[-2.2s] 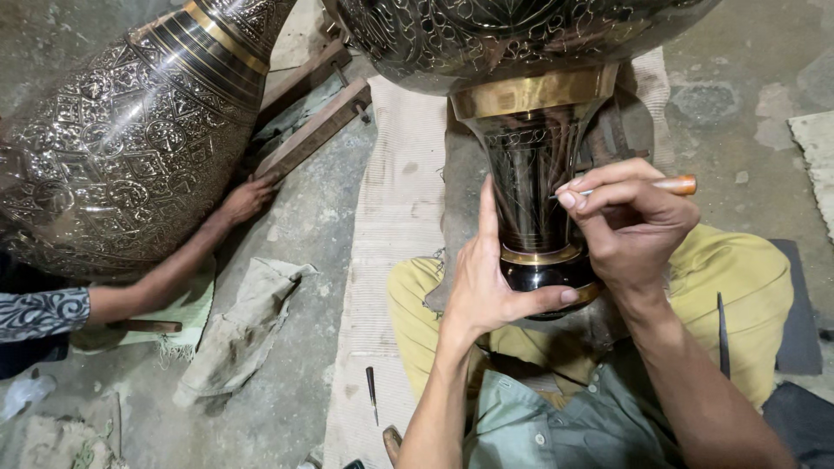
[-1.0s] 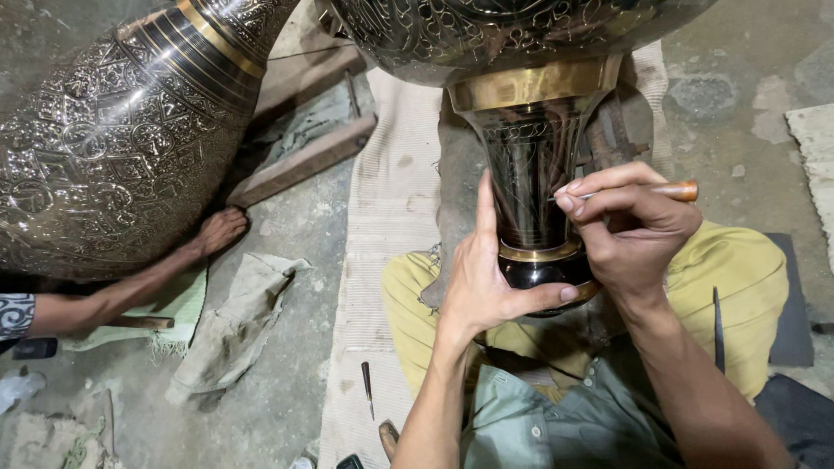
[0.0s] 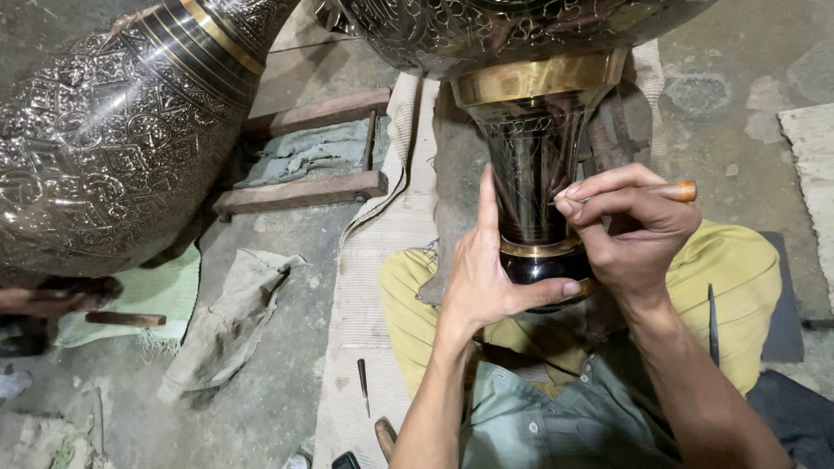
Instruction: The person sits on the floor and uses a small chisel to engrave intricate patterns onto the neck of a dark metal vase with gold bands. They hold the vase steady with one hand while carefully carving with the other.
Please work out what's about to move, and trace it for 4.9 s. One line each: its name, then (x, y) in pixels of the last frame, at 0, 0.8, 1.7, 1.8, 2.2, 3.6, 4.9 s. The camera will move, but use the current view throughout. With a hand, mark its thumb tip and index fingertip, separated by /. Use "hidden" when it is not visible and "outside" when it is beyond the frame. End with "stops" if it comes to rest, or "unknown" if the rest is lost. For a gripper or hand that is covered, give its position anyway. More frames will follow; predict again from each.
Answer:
small chisel with orange wooden handle: (628, 195) (625, 182) (623, 156) (623, 155) (623, 159) (622, 162) (630, 179)
right hand: (564, 197)/(577, 213) (558, 182)/(563, 198) (556, 159)/(556, 176) (561, 162)/(556, 176) (561, 166)/(553, 176) (563, 168)/(555, 180) (575, 189)/(571, 203)

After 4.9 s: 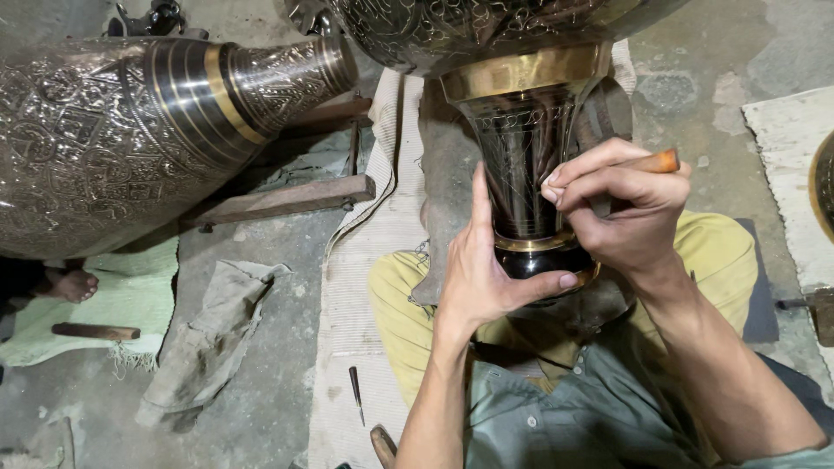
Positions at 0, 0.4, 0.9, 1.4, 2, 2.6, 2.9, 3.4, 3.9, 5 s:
small chisel with orange wooden handle: (616, 172) (619, 170) (627, 140) (630, 140) (629, 144) (630, 154) (628, 160) (625, 165) (624, 171) (618, 188)
right hand: (564, 184)/(562, 197) (563, 184)/(566, 198) (565, 140)/(577, 161) (563, 138)/(577, 162) (565, 145)/(579, 169) (568, 154)/(581, 177) (564, 161)/(580, 180) (564, 164)/(579, 188) (563, 171)/(575, 193) (557, 189)/(570, 212)

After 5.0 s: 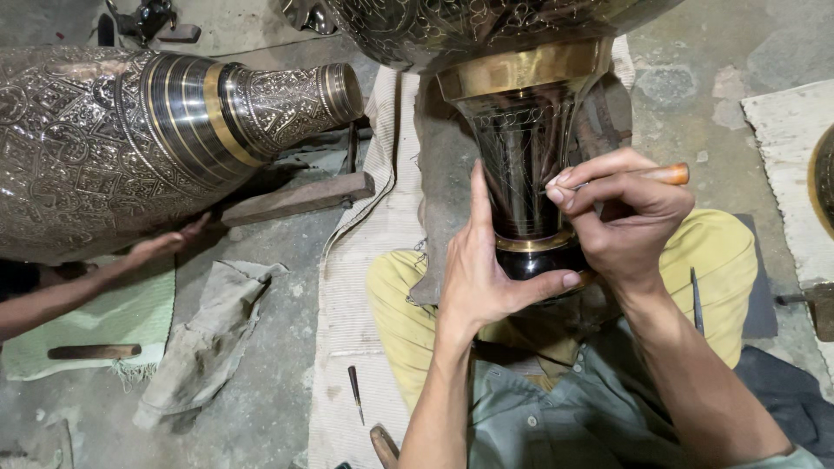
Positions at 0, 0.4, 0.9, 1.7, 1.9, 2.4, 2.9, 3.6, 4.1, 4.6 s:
small chisel with orange wooden handle: (619, 182) (617, 183) (594, 153) (583, 164) (583, 165) (583, 166) (579, 163) (594, 167) (637, 144) (620, 149)
right hand: (557, 184)/(570, 207) (557, 189)/(569, 209) (534, 154)/(531, 136) (541, 175)/(522, 172) (537, 170)/(522, 170) (544, 182)/(521, 178) (540, 184)/(520, 182) (557, 188)/(536, 196) (584, 165)/(595, 159) (572, 153)/(585, 151)

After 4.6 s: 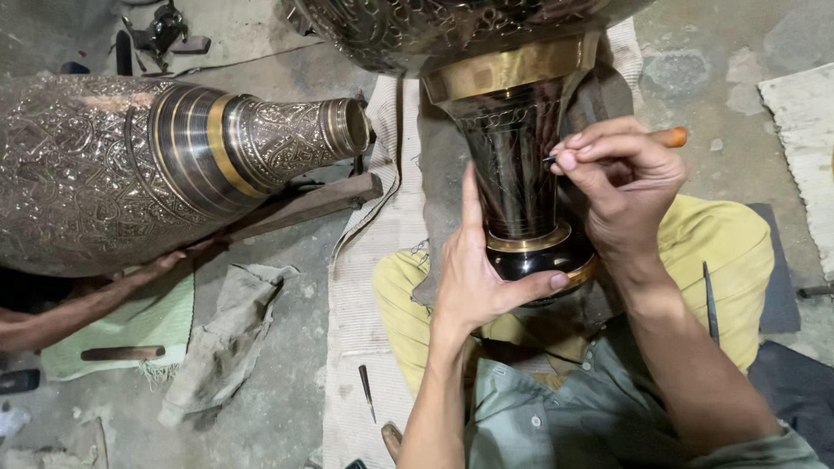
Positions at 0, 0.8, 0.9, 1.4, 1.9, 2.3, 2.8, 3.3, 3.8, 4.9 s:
small chisel with orange wooden handle: (615, 149) (615, 154) (614, 155) (611, 162) (611, 171) (629, 184) (630, 213) (659, 181) (592, 119) (571, 135)
left hand: (565, 276)/(470, 152) (568, 280)/(467, 156) (568, 280)/(467, 157) (570, 277)/(465, 155) (565, 276)/(465, 157) (570, 275)/(469, 148) (534, 231)/(493, 146) (531, 249)/(472, 152) (539, 291)/(477, 139) (539, 294)/(476, 154)
right hand: (565, 154)/(579, 152) (561, 160)/(582, 180) (561, 162)/(582, 182) (556, 170)/(580, 189) (554, 180)/(575, 199) (582, 192)/(603, 217) (580, 214)/(598, 229) (606, 185)/(613, 187) (550, 157)/(541, 155) (538, 169)/(523, 175)

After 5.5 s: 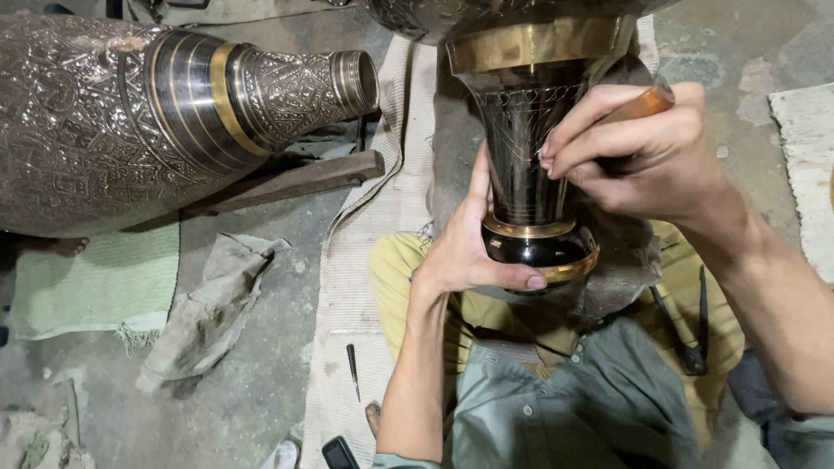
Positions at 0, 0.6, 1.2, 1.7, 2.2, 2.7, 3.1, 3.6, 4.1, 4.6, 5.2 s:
small chisel with orange wooden handle: (612, 122) (619, 129) (624, 137) (628, 145) (629, 151) (631, 155) (631, 159) (630, 164) (626, 165) (639, 164) (641, 164)
left hand: (540, 282)/(494, 130) (540, 281)/(493, 131) (539, 282)/(497, 135) (539, 279)/(495, 130) (540, 281)/(496, 131) (539, 279)/(495, 132) (540, 277)/(494, 131) (541, 276)/(496, 128) (571, 270)/(494, 128) (584, 294)/(485, 129) (583, 284)/(484, 135)
right hand: (568, 158)/(550, 163) (565, 156)/(559, 162) (572, 160)/(566, 169) (572, 168)/(577, 177) (567, 173)/(582, 186) (569, 176)/(585, 190) (568, 180)/(587, 193) (570, 187)/(590, 202) (570, 176)/(581, 184) (574, 165)/(583, 177) (576, 164)/(583, 188)

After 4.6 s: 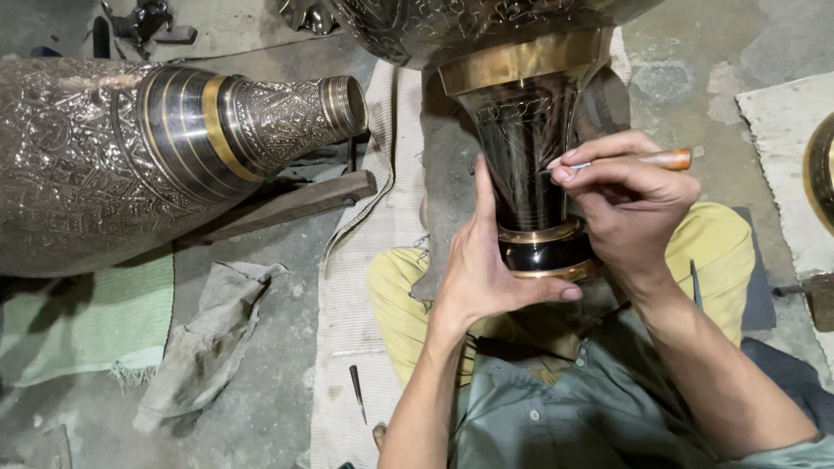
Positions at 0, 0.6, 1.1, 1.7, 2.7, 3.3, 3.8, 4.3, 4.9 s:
small chisel with orange wooden handle: (619, 164) (621, 164) (618, 167) (615, 176) (609, 184) (602, 190) (595, 194) (595, 198) (627, 130)
right hand: (559, 169)/(568, 180) (560, 169)/(569, 191) (562, 172)/(572, 190) (558, 176)/(563, 193) (550, 183)/(557, 199) (556, 192)/(548, 202) (558, 205)/(545, 213) (558, 211)/(548, 219) (562, 155)/(569, 155)

